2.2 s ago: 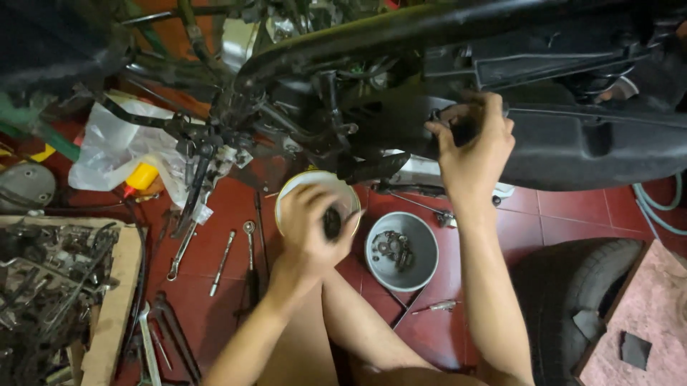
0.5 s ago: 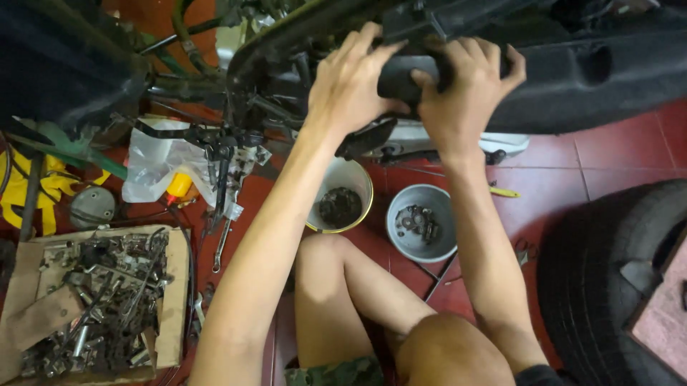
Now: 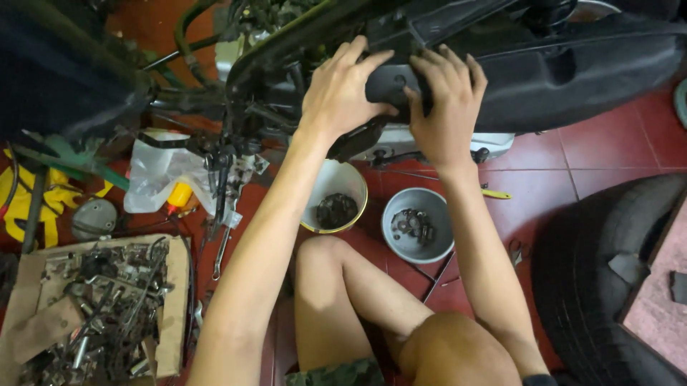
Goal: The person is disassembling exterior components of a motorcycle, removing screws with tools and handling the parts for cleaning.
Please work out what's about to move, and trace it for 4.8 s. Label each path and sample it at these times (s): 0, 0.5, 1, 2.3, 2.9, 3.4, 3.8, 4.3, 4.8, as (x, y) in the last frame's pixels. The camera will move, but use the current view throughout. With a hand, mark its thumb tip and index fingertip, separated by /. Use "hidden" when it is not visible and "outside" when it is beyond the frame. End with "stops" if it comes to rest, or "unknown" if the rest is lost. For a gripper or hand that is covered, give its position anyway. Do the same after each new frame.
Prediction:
screwdriver with red shaft and clear handle: (453, 279) (453, 279) (453, 279) (453, 279) (453, 279) (453, 279) (479, 279) (506, 289) (481, 278)
left hand: (386, 112)/(389, 53) (388, 111)/(387, 54) (387, 114)/(388, 58) (391, 113)/(391, 56) (392, 105)/(398, 63) (385, 93)/(377, 72) (401, 112)/(383, 83) (384, 122)/(362, 89) unknown
right hand: (409, 91)/(413, 57) (418, 105)/(422, 50) (413, 113)/(416, 59) (407, 118)/(416, 55) (415, 118)/(410, 68) (378, 143)/(398, 105) (453, 293)/(457, 283) (490, 319)/(511, 299) (476, 288)/(479, 277)

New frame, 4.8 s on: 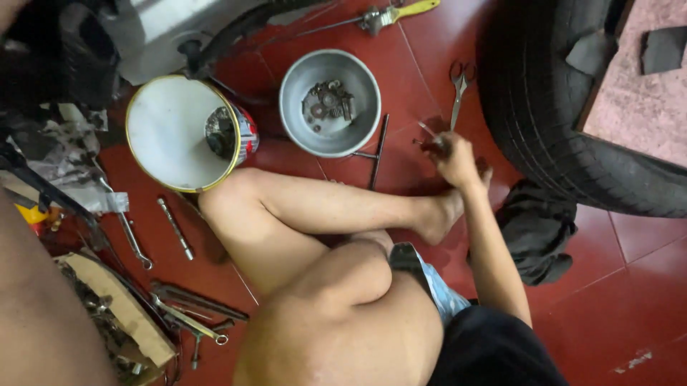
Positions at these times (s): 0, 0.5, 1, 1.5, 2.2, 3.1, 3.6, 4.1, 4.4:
screwdriver with red shaft and clear handle: (436, 142) (284, 97) (152, 18) (159, 12) outside outside outside outside outside
right hand: (434, 153)/(434, 140) (294, 125)/(282, 83) (175, 55)/(153, 2) (179, 8)/(180, 28) (200, 3)/(191, 9) outside (214, 40)/outside outside (210, 31)/outside

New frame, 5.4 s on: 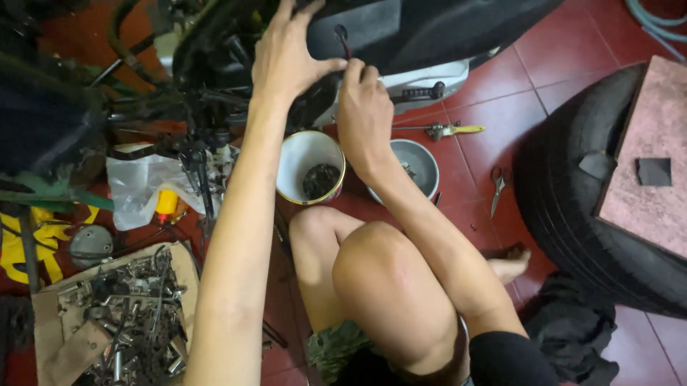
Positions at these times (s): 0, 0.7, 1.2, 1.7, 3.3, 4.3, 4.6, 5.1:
screwdriver with red shaft and clear handle: (349, 57) (346, 65) (354, 65) (359, 89) (461, 106) (494, 205) (474, 216) (484, 209)
left hand: (339, 69)/(319, 3) (333, 67)/(310, 10) (341, 63)/(313, 15) (337, 69)/(324, 9) unknown
right hand: (356, 90)/(358, 73) (360, 101)/(361, 57) (362, 65)/(354, 68) (361, 103)/(362, 87) (446, 117)/(450, 106) (486, 211)/(494, 208) (471, 221)/(475, 211) (474, 214)/(486, 208)

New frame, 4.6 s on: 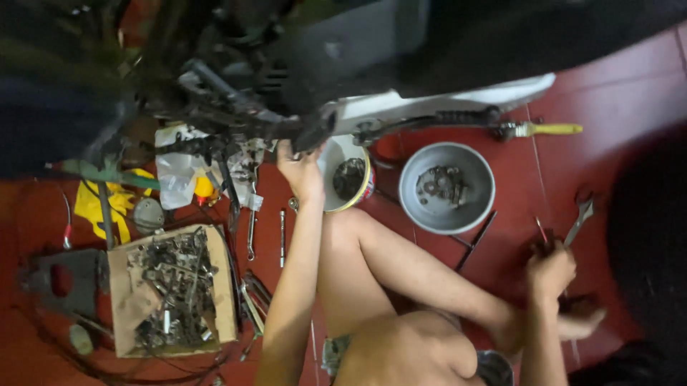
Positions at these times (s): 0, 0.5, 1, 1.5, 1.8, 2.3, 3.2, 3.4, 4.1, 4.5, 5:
screwdriver with red shaft and clear handle: (546, 244) (564, 240) (567, 242) (608, 256) (556, 251) (606, 233) outside outside outside outside outside
left hand: (316, 150)/(296, 132) (326, 180)/(317, 171) (374, 223)/(372, 218) (438, 241)/(437, 239) (445, 245)/(445, 242) (643, 107)/(656, 85) outside outside outside outside outside
right hand: (539, 251)/(550, 239) (547, 243)/(566, 239) (553, 242)/(570, 236) (592, 245)/(596, 251) (546, 248)/(556, 247) (573, 229)/(570, 229) outside outside outside outside outside

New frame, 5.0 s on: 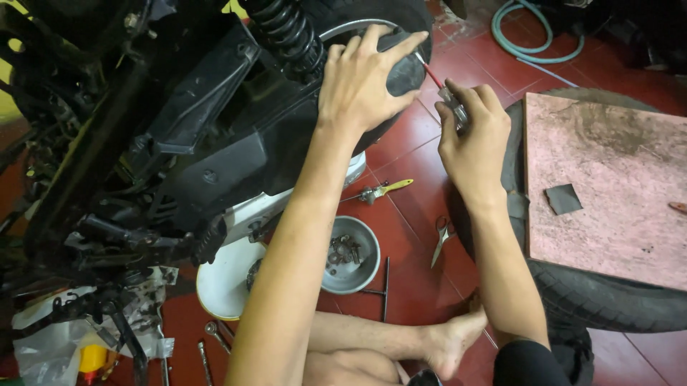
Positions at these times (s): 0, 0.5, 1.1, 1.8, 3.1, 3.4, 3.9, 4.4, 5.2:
left hand: (412, 89)/(424, 29) (410, 90)/(420, 32) (407, 89)/(419, 26) (412, 91)/(420, 40) (411, 88)/(421, 36) (413, 90)/(391, 22) (411, 92)/(389, 28) (413, 88)/(390, 24) (416, 86)/(393, 23)
right hand: (443, 108)/(446, 83) (438, 106)/(444, 80) (432, 102)/(437, 77) (438, 111)/(443, 85) (438, 109)/(440, 81) (445, 92)/(454, 73) (453, 102)/(452, 89) (448, 97)/(453, 88) (446, 102)/(451, 95)

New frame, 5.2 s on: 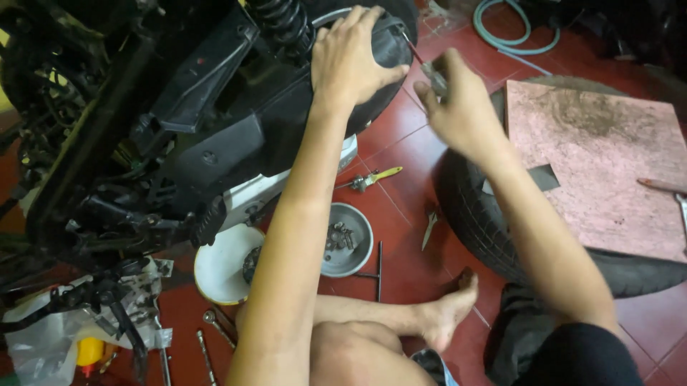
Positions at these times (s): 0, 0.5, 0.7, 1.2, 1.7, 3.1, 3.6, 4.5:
screwdriver with red shaft and clear handle: (429, 72) (444, 66) (426, 70) (434, 77) (430, 68) (432, 62) (430, 61) (431, 56)
right hand: (430, 81)/(434, 74) (461, 58)/(451, 59) (439, 96)/(436, 65) (433, 83)/(446, 68) (436, 90)/(436, 58) (446, 56)/(440, 64) (439, 57)/(432, 57) (443, 54)/(436, 55)

